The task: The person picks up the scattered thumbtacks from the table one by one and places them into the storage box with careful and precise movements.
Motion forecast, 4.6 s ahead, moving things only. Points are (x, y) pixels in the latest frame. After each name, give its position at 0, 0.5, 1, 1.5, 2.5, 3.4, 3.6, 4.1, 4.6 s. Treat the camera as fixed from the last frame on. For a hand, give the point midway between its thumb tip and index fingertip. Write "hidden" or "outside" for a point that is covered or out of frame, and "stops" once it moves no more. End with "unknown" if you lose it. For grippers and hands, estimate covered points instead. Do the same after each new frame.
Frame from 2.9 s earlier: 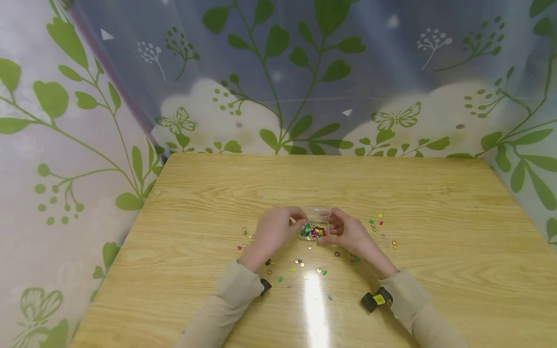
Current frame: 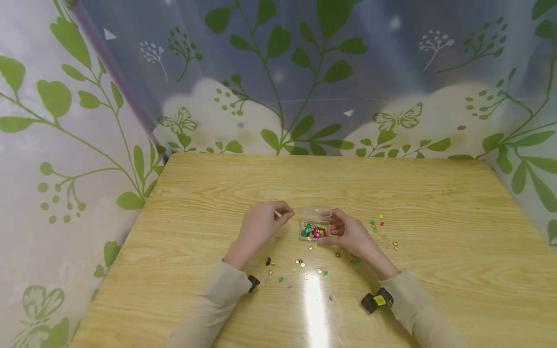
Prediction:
left hand: (292, 213) (252, 221) (250, 229) (271, 218) (307, 217) (254, 230) (254, 233) (257, 223) (280, 220)

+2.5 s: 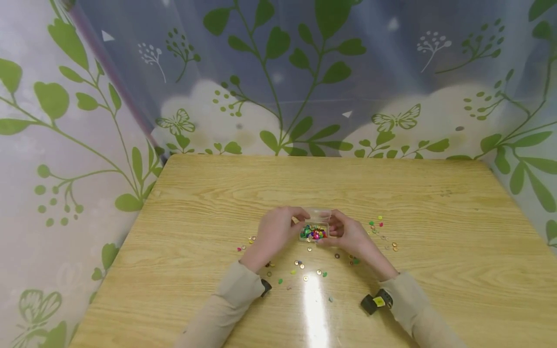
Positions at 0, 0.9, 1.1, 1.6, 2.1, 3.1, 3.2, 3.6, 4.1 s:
left hand: (306, 219) (253, 232) (253, 234) (256, 225) (279, 221) (280, 214) (273, 215) (258, 232) (258, 224)

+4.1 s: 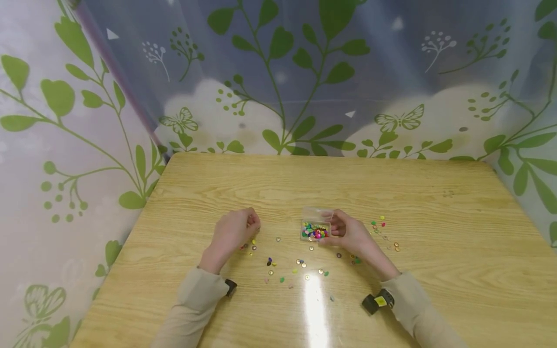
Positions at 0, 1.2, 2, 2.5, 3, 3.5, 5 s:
left hand: (260, 223) (313, 217) (262, 230) (256, 235) (270, 229) (302, 220) (245, 242)

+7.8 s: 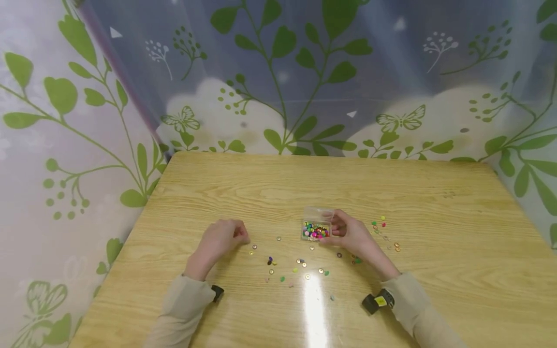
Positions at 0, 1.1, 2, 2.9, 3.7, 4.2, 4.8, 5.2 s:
white thumbtack: (247, 242) (301, 221) hidden hidden hidden hidden hidden hidden
dark metallic thumbtack: (254, 246) (254, 246) (254, 246) (255, 244) (268, 228) (305, 222) hidden hidden
left hand: (249, 236) (300, 220) (280, 217) (258, 240) (271, 225) (305, 221) (318, 218) (285, 218)

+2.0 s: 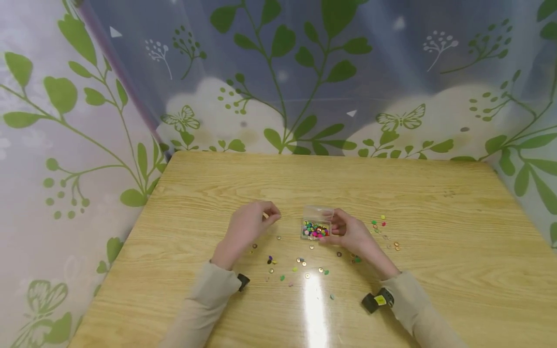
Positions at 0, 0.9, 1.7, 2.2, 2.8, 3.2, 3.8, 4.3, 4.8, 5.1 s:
dark metallic thumbtack: (254, 246) (255, 243) (268, 227) (305, 221) hidden hidden hidden hidden hidden hidden
pale metallic thumbtack: (278, 237) (278, 237) (278, 237) (278, 237) (278, 237) (278, 237) (279, 237) (285, 227) hidden hidden
left hand: (280, 216) (258, 239) (271, 225) (305, 220) (318, 218) (285, 217) (280, 232) (286, 223) (310, 222) (317, 218)

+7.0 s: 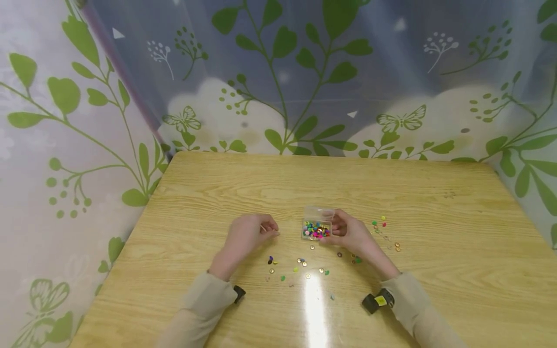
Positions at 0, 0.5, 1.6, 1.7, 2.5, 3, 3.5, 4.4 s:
left hand: (277, 230) (310, 220) (271, 248) (271, 252) (275, 239) (291, 226) (311, 217) (274, 259)

